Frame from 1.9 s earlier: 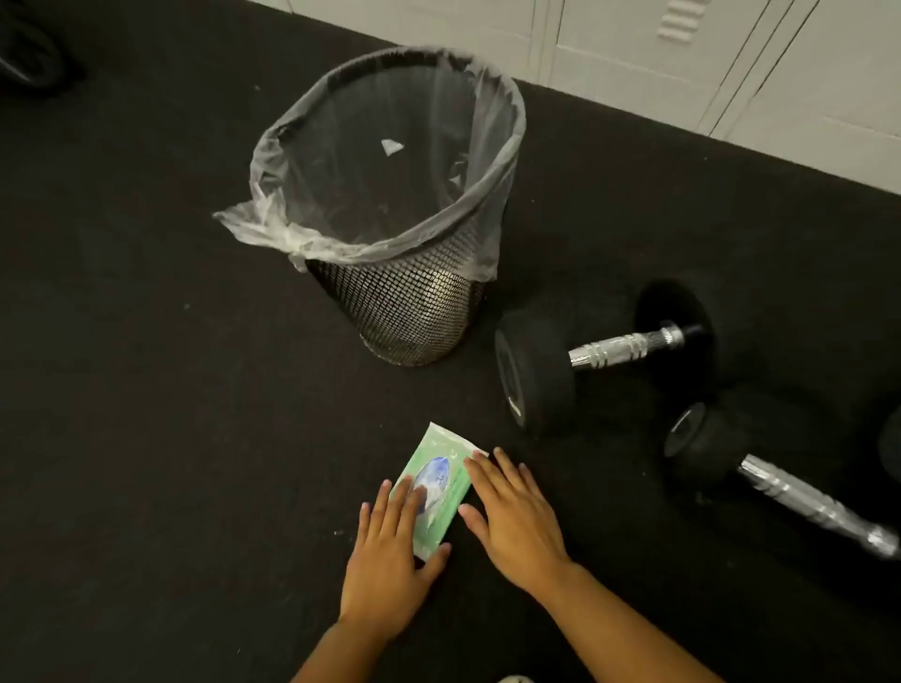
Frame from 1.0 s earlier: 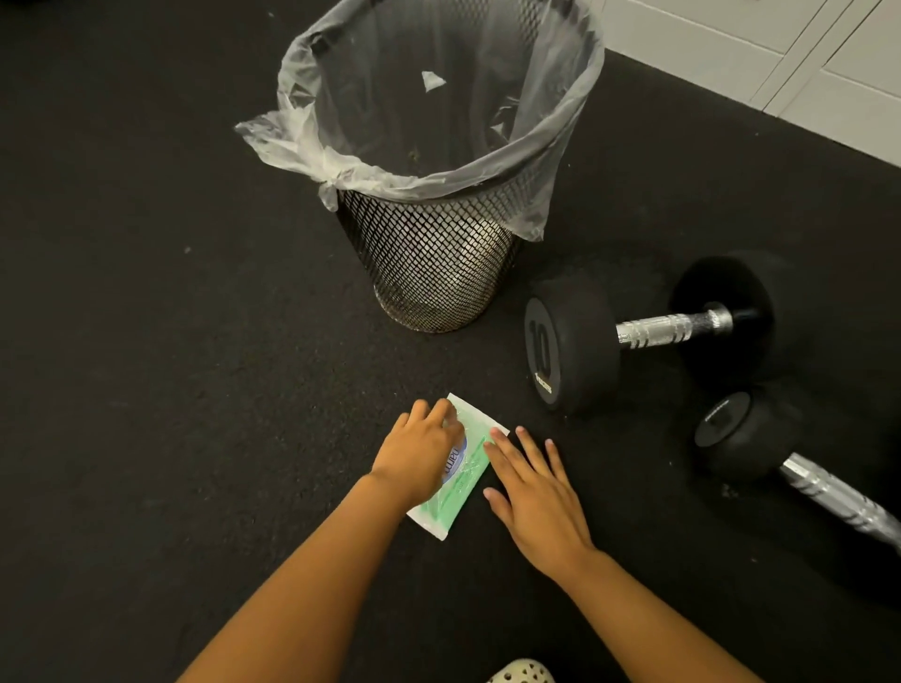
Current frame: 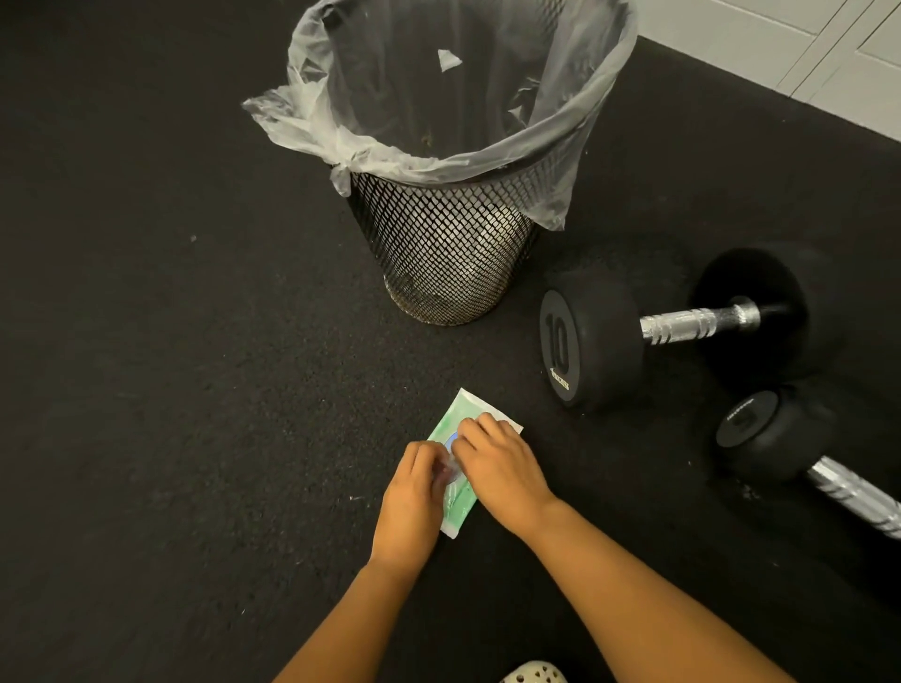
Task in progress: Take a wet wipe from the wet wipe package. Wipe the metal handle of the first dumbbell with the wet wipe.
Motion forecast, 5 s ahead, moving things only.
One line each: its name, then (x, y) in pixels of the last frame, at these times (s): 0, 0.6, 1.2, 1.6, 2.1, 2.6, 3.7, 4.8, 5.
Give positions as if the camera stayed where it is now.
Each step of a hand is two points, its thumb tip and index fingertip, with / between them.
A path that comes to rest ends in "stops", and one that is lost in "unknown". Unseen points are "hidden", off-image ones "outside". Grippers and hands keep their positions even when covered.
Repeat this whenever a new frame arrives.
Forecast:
white wet wipe: hidden (452, 455) (499, 452) (567, 477) (709, 510) outside (716, 374) (615, 326) (623, 329)
green wet wipe package: (459, 460) (458, 460) (458, 455) (430, 442) stops
left hand: (448, 466)/(452, 463) (445, 472)/(440, 452) (454, 494)/(464, 459) (570, 473)/(572, 484) (701, 495)/(700, 490) outside (714, 354)/(703, 349) (650, 378)/(629, 288) (649, 379)/(630, 290)
right hand: (468, 477)/(463, 454) (473, 465)/(468, 467) (520, 459)/(516, 456) (580, 494)/(572, 474) (730, 519)/(716, 513) outside (717, 404)/(730, 369) (630, 331)/(612, 321) (642, 346)/(622, 318)

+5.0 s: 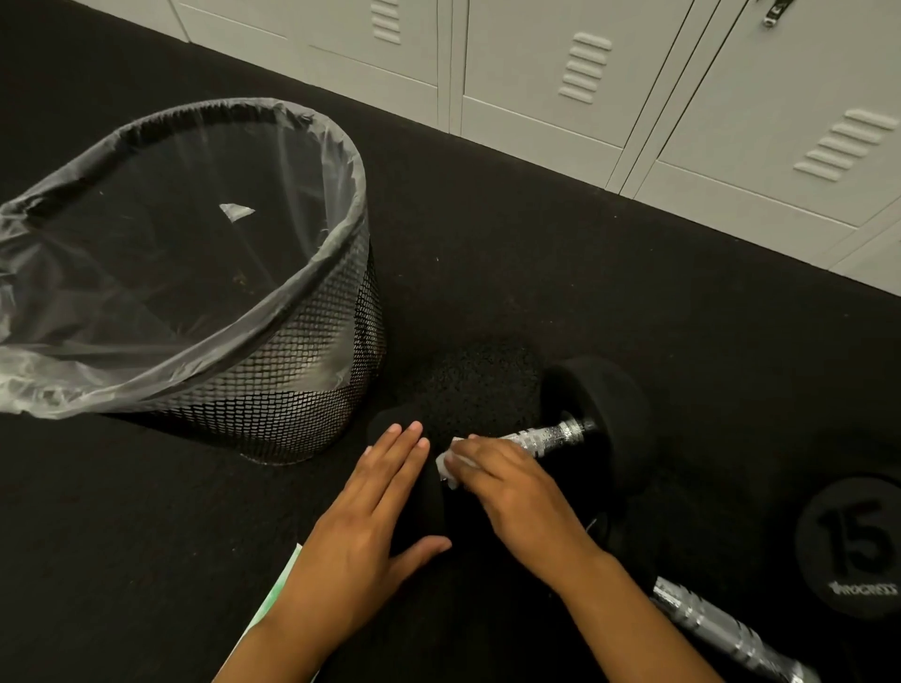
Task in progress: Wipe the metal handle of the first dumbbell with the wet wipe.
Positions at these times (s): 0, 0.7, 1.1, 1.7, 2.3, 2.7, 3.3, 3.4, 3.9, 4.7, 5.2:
right hand: (468, 482)/(447, 452) (455, 481)/(443, 452) (452, 469)/(442, 453) (471, 472)/(453, 450) (443, 439)/(450, 447) (442, 436)/(454, 442) (460, 480)/(445, 452) (476, 469)/(456, 446) (461, 457)/(449, 446) stops

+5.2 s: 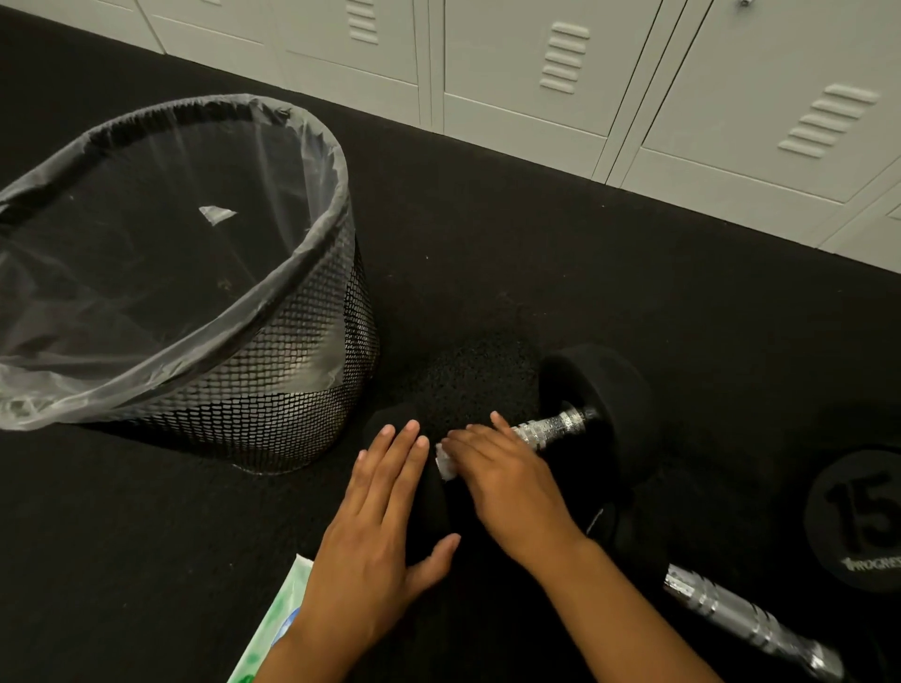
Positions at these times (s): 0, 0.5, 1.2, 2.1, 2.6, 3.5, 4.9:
white wet wipe: (446, 460) (490, 508) (466, 460) (475, 480) (473, 448) (462, 447) (472, 443)
right hand: (463, 459)/(446, 436) (493, 503)/(491, 480) (457, 473)/(452, 441) (466, 484)/(460, 453) (483, 461)/(471, 427) (464, 448)/(461, 456) (488, 445)/(472, 445)

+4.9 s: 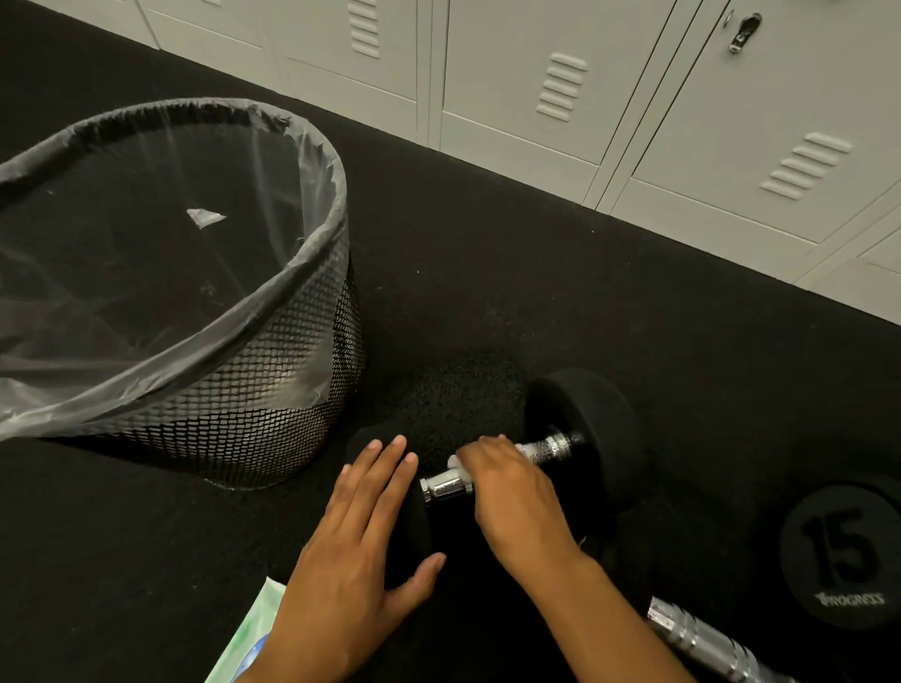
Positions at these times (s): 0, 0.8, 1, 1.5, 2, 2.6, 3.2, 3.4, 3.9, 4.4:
white wet wipe: (458, 465) (458, 468) (469, 453) (513, 458) hidden hidden hidden hidden hidden hidden
left hand: (443, 556)/(416, 451) (453, 528)/(422, 449) (491, 513)/(487, 452) (503, 521)/(495, 485) (486, 520)/(486, 463) (517, 470)/(508, 476) (534, 440)/(524, 445) (526, 472)/(520, 464) (528, 446)/(518, 449) (548, 480)/(552, 484)
right hand: (473, 468)/(457, 467) (475, 479)/(454, 463) (492, 498)/(456, 448) (606, 438)/(573, 408) (586, 423)/(582, 380) stops

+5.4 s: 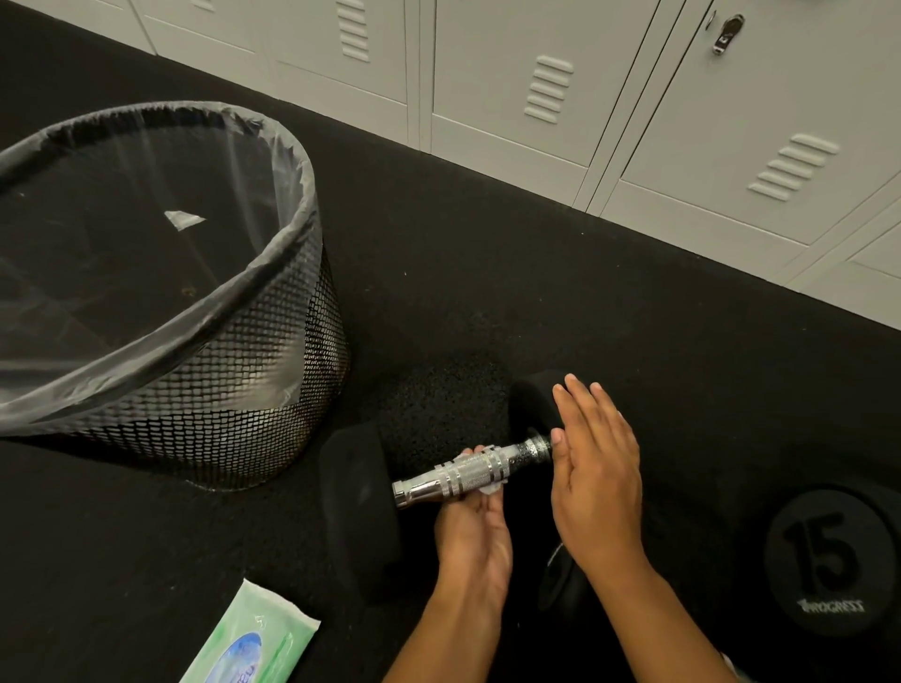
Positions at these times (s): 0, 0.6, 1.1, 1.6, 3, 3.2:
white wet wipe: (487, 479) (480, 498) (489, 412) (511, 456) (477, 459) (479, 456)
left hand: (484, 482)/(483, 455) (473, 514)/(481, 493) (481, 445)/(491, 394) (502, 487)/(504, 459) (419, 549)/(370, 448) (412, 610)/(380, 445)
right hand: (563, 427)/(561, 384) (562, 426)/(562, 384) (561, 428)/(562, 384) (562, 427)/(561, 385) (491, 502)/(474, 458) (494, 500)/(481, 454)

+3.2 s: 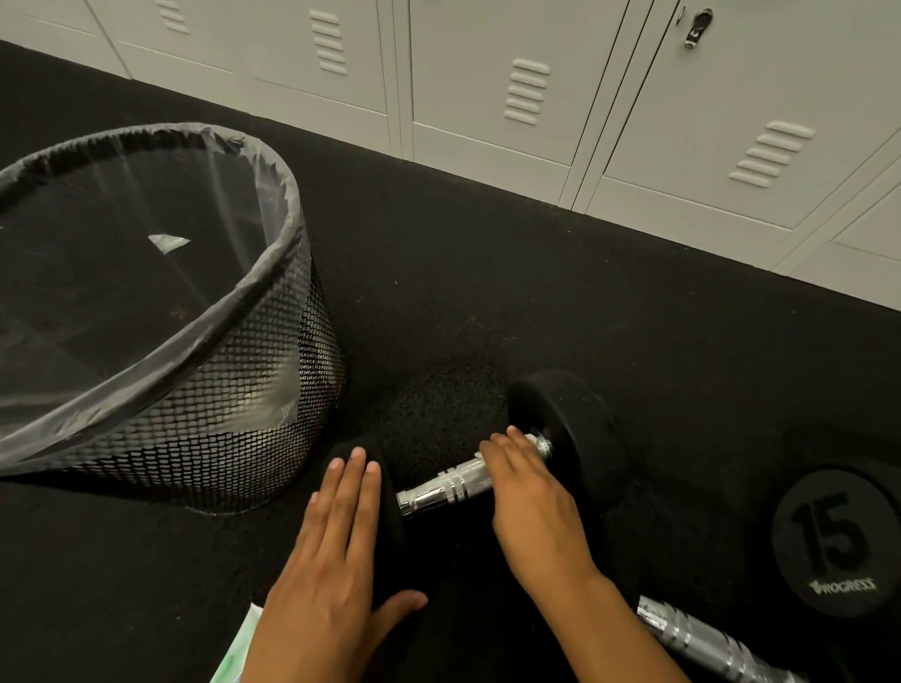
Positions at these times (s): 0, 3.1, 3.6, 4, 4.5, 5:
white wet wipe: (483, 460) (502, 449) (494, 451) (496, 453) (491, 450) (483, 451)
left hand: (426, 623)/(382, 457) (433, 597)/(398, 466) (435, 594)/(397, 468) (435, 597)/(399, 468) (434, 593)/(396, 467) (514, 529)/(510, 468)
right hand: (501, 504)/(484, 458) (439, 475)/(439, 431) (490, 472)/(490, 446) (508, 505)/(508, 453) (504, 480)/(495, 456) (521, 474)/(507, 417)

